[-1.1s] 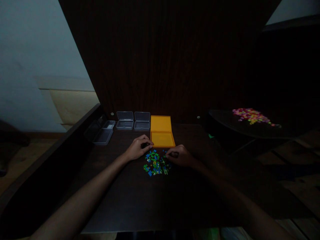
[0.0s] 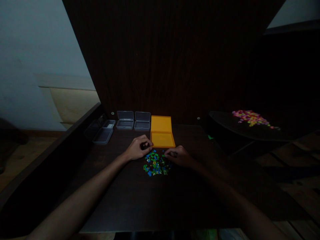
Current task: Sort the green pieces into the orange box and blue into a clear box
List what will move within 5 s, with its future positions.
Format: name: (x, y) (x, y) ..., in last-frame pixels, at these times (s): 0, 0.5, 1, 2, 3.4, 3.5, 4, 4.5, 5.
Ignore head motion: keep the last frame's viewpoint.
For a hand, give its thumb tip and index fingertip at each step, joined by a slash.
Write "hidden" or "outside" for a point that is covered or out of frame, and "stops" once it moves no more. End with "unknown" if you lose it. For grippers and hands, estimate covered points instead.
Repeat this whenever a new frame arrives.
long green piece: hidden (163, 151) (158, 136) stops
green piece: hidden hidden hidden hidden hidden hidden hidden (155, 150) (160, 139)
left hand: (152, 148)/(152, 147) (151, 153)/(152, 155) (150, 154)/(153, 155) (146, 154)/(150, 155) (149, 156)/(151, 156) (149, 156)/(151, 156) (151, 153)/(150, 154) (149, 140)/(147, 142) (148, 136)/(146, 141)
right hand: (165, 156)/(165, 157) (165, 152)/(164, 153) (159, 135)/(159, 136) (156, 153)/(154, 155) (161, 135)/(159, 134) (160, 137)/(158, 137) (161, 153)/(154, 156) (156, 154)/(153, 155) (162, 139)/(161, 141)

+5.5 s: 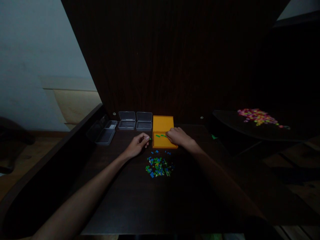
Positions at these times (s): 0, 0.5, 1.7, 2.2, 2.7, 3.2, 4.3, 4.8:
small green piece: (150, 139) (150, 140) (162, 137) hidden hidden hidden (162, 137) (162, 137)
left hand: (151, 138)/(148, 141) (151, 138)/(149, 141) (156, 154)/(155, 153) (151, 152)/(154, 153) (144, 159)/(147, 160) (145, 160)/(147, 159) (151, 159)/(149, 159) (153, 153)/(150, 154)
right hand: (168, 136)/(169, 137) (159, 138)/(156, 136) (165, 138)/(164, 138) (162, 144)/(158, 145) (159, 152)/(157, 153) (160, 153)/(156, 153) (170, 135)/(170, 137) (174, 136)/(170, 136)

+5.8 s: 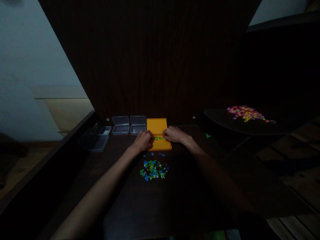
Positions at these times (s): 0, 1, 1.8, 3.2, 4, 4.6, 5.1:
left hand: (151, 142)/(153, 143) (139, 142)/(145, 141) (141, 143)/(146, 143) (150, 161)/(152, 161) stops
right hand: (166, 137)/(164, 138) (168, 138)/(164, 139) (168, 137)/(163, 137) (159, 162)/(154, 160) (154, 163)/(151, 161) (152, 163)/(151, 162) (157, 155)/(156, 155)

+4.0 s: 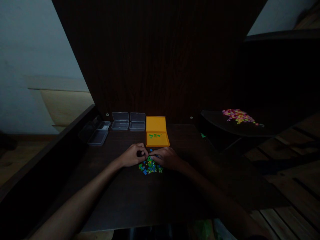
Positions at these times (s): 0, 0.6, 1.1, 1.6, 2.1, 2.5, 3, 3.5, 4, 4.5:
small green piece: hidden hidden hidden hidden hidden hidden hidden (146, 142) (158, 136) (162, 136)
left hand: (147, 157)/(148, 158) (147, 157)/(148, 158) (147, 157)/(148, 158) (146, 158)/(148, 158) (147, 154)/(147, 154) (148, 149)/(147, 150) (147, 148)/(146, 148) (147, 146)/(145, 143) (149, 153)/(148, 153) (147, 162)/(148, 162)
right hand: (152, 158)/(149, 157) (150, 159)/(149, 158) (155, 152)/(155, 152) (165, 137)/(164, 139) (166, 135)/(164, 136) (166, 135)/(164, 135) (167, 135)/(164, 135) (149, 146)/(146, 144) (158, 138)/(157, 137) (165, 137)/(163, 137)

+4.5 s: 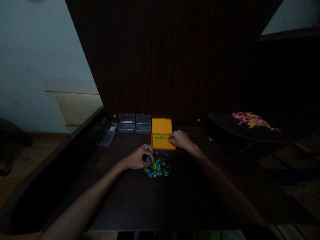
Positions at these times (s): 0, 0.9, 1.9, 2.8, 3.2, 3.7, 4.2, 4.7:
green piece: hidden (153, 153) (166, 142) stops
left hand: (152, 164)/(154, 164) (151, 155)/(151, 155) (144, 168)/(148, 167) (146, 169)/(148, 169) (146, 169)/(149, 169) (146, 169)/(148, 169) stops
right hand: (171, 140)/(169, 139) (157, 153)/(153, 152) (169, 142)/(166, 141) (160, 147)/(158, 147) (154, 162)/(149, 161) stops

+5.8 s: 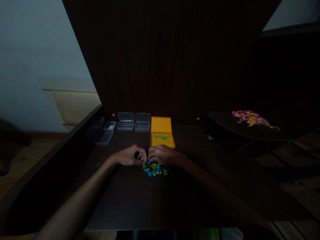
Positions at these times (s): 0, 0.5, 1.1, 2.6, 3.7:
left hand: (144, 164)/(145, 163) (150, 148)/(147, 145) (150, 145)/(146, 142) (149, 144)/(149, 142) (148, 144)/(149, 142)
right hand: (152, 160)/(148, 162) (151, 146)/(148, 146) (150, 145)/(148, 144) (171, 140)/(167, 136) (171, 135)/(168, 137)

